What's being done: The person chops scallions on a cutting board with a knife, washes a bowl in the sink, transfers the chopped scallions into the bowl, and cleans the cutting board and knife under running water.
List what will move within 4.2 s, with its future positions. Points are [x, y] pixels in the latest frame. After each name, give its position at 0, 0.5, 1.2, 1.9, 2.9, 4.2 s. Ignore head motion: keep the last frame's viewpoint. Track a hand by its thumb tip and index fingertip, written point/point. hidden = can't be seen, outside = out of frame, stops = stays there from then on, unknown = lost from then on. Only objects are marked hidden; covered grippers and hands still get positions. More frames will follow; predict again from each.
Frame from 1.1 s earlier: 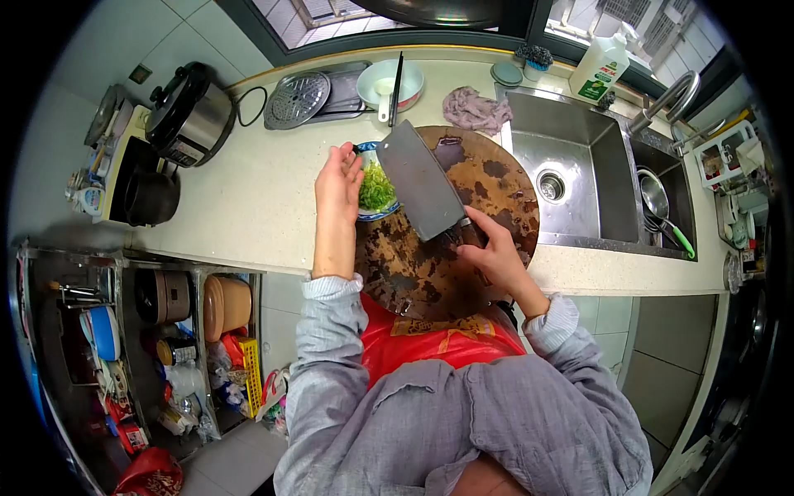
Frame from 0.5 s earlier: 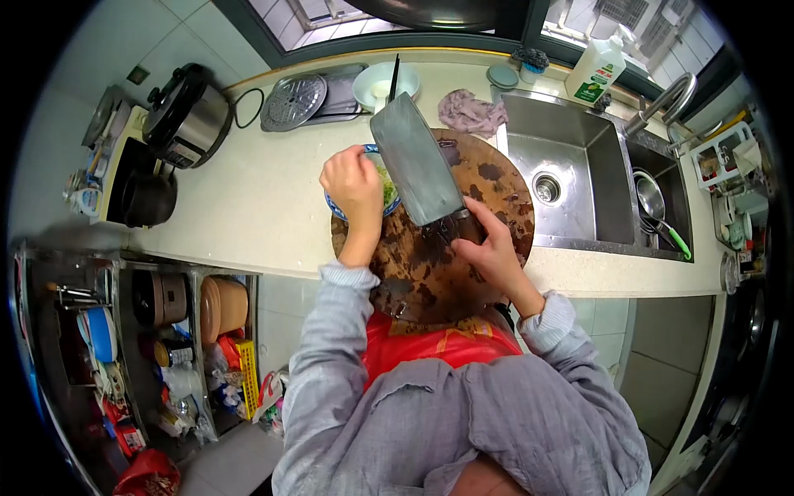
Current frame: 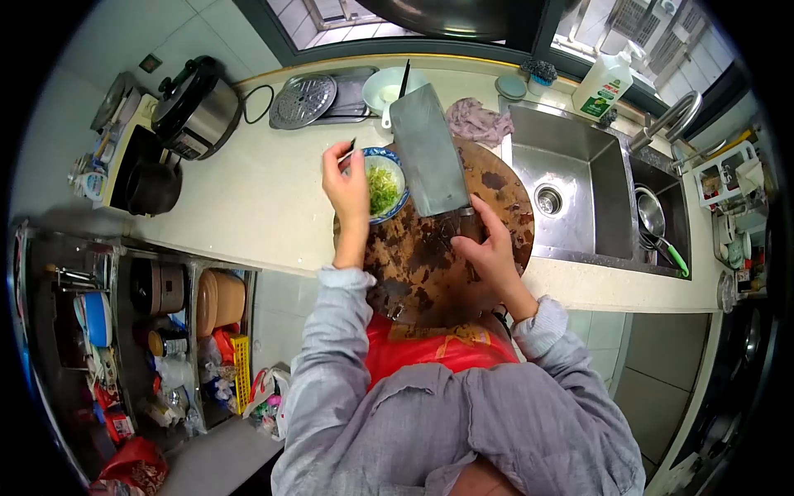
steel cleaver with wooden handle: [429, 155] [378, 192] [400, 181] [404, 187] [432, 196] [440, 202]
left hand: [347, 156]/[338, 150] [314, 161]/[355, 146] [333, 156]/[359, 151] [315, 175]/[347, 166] [332, 153]/[337, 151] [415, 168]/[414, 162]
right hand: [457, 243]/[466, 200] [431, 268]/[426, 222] [441, 256]/[442, 212] [444, 273]/[450, 228] [464, 274]/[468, 234] [490, 237]/[462, 222]

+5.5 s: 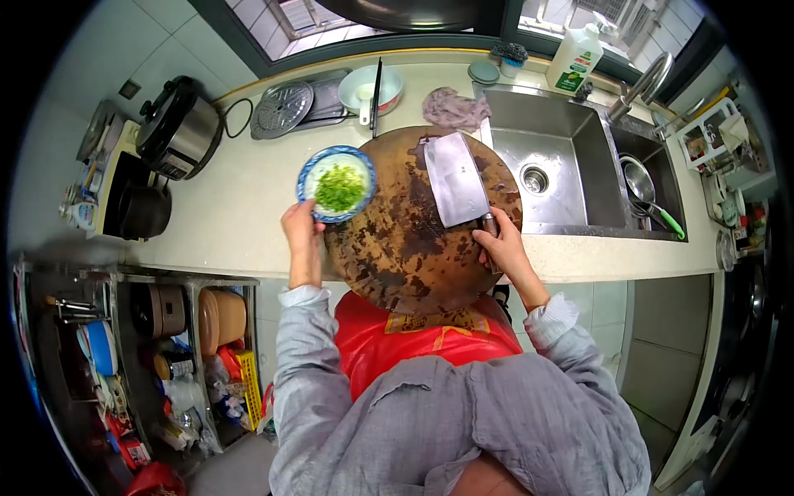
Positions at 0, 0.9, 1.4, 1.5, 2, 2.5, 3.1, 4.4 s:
steel cleaver with wooden handle: [455, 181] [533, 155] [554, 132] [558, 128] [611, 123] [603, 146] [613, 130] [577, 151]
blue-rimmed bowl of chopped scallions: [336, 185] [284, 202] stops
round wooden cutting board: [421, 221] [478, 223] [509, 201] [523, 193] [602, 149] [577, 153] [593, 142] [574, 155]
left hand: [312, 199]/[314, 203] [332, 217]/[341, 218] [370, 218]/[364, 223] [385, 215]/[372, 220] [521, 133]/[512, 132] [526, 141]/[516, 144] [576, 122]/[568, 114] [549, 155]/[539, 132]
right hand: [477, 232]/[485, 211] [516, 224]/[531, 200] [537, 201]/[538, 181] [546, 198]/[544, 178] [598, 162]/[596, 154] [590, 170]/[587, 175] [630, 96]/[627, 94] [581, 177]/[580, 177]

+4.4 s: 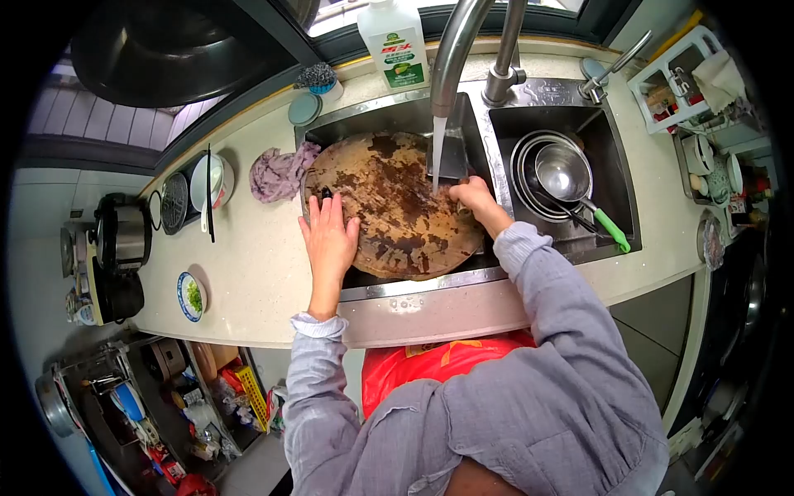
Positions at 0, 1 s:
steel cleaver with wooden handle: [449, 159] [399, 210]
round wooden cutting board: [392, 205] [381, 226]
left hand: [352, 221]/[335, 195] [327, 208]/[308, 189]
right hand: [453, 195]/[460, 189] [456, 256]/[445, 218]

